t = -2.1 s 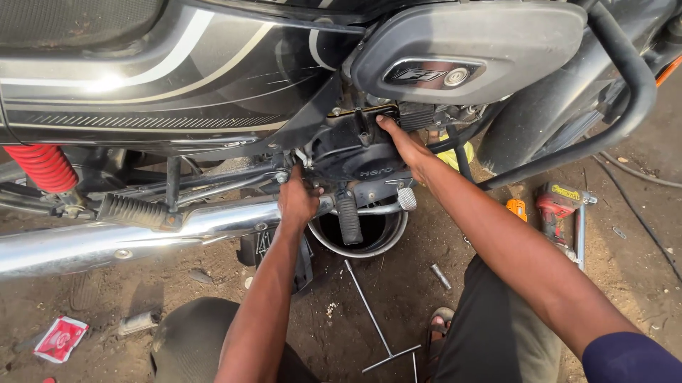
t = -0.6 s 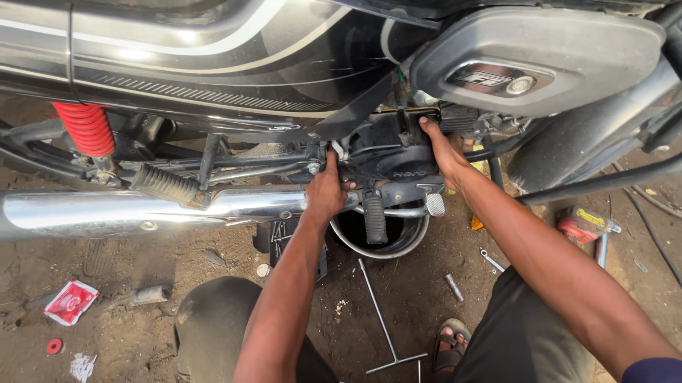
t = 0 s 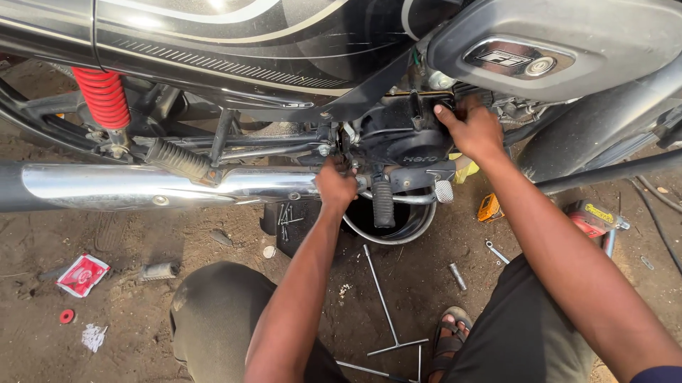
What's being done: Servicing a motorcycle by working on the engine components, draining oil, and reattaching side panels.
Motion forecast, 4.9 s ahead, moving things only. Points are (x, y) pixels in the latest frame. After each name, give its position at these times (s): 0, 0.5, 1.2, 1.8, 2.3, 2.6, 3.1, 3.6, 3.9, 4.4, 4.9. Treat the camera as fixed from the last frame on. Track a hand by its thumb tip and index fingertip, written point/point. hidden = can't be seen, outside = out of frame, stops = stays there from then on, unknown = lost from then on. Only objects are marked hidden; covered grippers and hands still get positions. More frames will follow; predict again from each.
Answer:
black Hero engine clutch cover: (402, 138) (404, 140) (410, 146) (408, 147) (410, 147) (403, 154) (397, 153) (390, 152) (399, 152) (410, 148) (404, 150)
left hand: (356, 170)/(343, 157) (346, 142)/(356, 157) (354, 143)/(359, 159) (352, 145)/(354, 161) (348, 151)/(350, 165) (339, 168)/(338, 165) (483, 172)/(486, 172) (415, 163)/(420, 164) (335, 152)/(345, 166) (344, 156)/(351, 164) (341, 159)/(346, 165)
right hand: (437, 109)/(457, 115) (442, 106)/(448, 100) (450, 105)/(455, 102) (449, 110)/(452, 107) (448, 113)/(452, 109) (455, 123)/(467, 114) unknown

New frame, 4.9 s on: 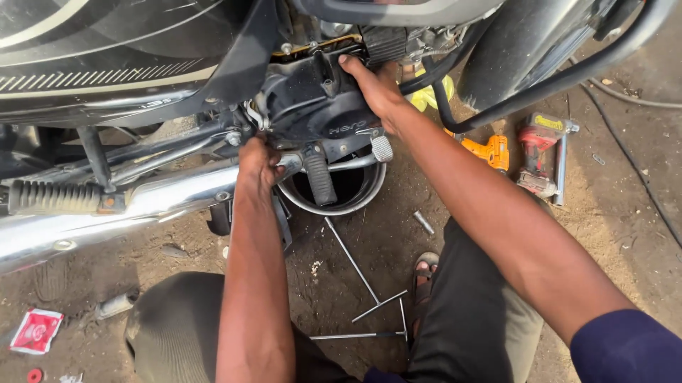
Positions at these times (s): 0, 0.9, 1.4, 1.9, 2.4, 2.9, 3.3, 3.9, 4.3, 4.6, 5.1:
orange cordless drill: (489, 152) (489, 152) (489, 152) (489, 152) (489, 152) (489, 152) (489, 152) (489, 152) (498, 177) (494, 169) (438, 282)
black Hero engine clutch cover: (319, 106) (324, 106) (329, 108) (328, 105) (330, 106) (304, 102) (334, 102) (325, 97) stops
left hand: (261, 131)/(269, 137) (263, 131)/(273, 137) (271, 137)/(276, 133) (271, 139)/(274, 137) (272, 135)/(274, 144) (251, 111)/(253, 114) (242, 105)/(238, 114) (264, 139)/(274, 160) (291, 228)/(287, 248) (291, 246)/(288, 263) (348, 242)/(347, 266)
right hand: (342, 60)/(386, 65) (371, 60)/(380, 69) (349, 54)/(358, 70) (349, 65)/(369, 68) (352, 64)/(370, 69) (303, 79)/(325, 54) (254, 94)/(280, 63) (450, 143)/(451, 151) (436, 160)/(468, 155) (445, 170)/(463, 162) (507, 319)/(475, 298)

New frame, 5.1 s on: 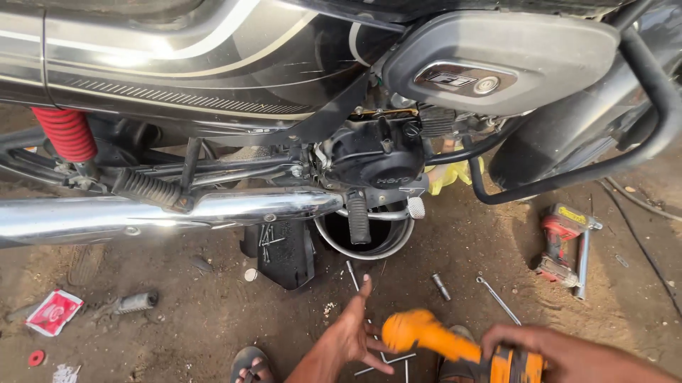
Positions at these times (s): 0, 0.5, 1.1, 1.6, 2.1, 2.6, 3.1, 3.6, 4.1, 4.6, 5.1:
orange cordless drill: (448, 340) (341, 346) (330, 260) (306, 257) (298, 243) (286, 244) (287, 257) (314, 262) (379, 348) (355, 370) (305, 356)
black striped motorcycle side panel: (224, 72) (224, 72) (224, 72) (224, 72) (224, 72) (224, 72) (224, 72) (235, 96) (256, 112) (248, 109) (248, 109)
left hand: (373, 283)/(365, 308) (337, 272)/(314, 249) (299, 166)/(296, 153) (297, 158)/(305, 151) (336, 250)/(270, 200) (307, 259)/(264, 205) (269, 187)/(273, 187) (276, 168)/(287, 157) (279, 173)/(294, 162) (291, 214)/(298, 211) (263, 204)/(255, 197)
right hand: (511, 382)/(484, 357) outside/(355, 331) (316, 262)/(327, 251) (308, 262)/(324, 236) (279, 322)/(294, 298) (288, 269)/(301, 253) (281, 264)/(300, 252) (300, 275)/(311, 250) (378, 350)/(382, 327) (349, 376)/(352, 348) (366, 223)/(389, 201)

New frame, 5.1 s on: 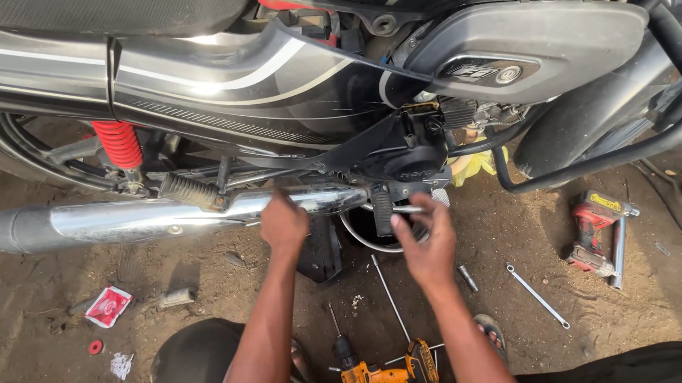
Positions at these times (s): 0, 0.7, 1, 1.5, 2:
black striped motorcycle side panel: (272, 104) (302, 95) (309, 118) (320, 118) (357, 111)
left hand: (290, 200)/(282, 193) (247, 154)/(253, 159) (247, 168)/(261, 176) (258, 177)/(267, 173) (299, 164)/(294, 154)
right hand: (392, 219)/(415, 196) (407, 78)/(414, 54) (418, 98)/(416, 101) (428, 82)/(422, 88) (463, 101)/(447, 95)

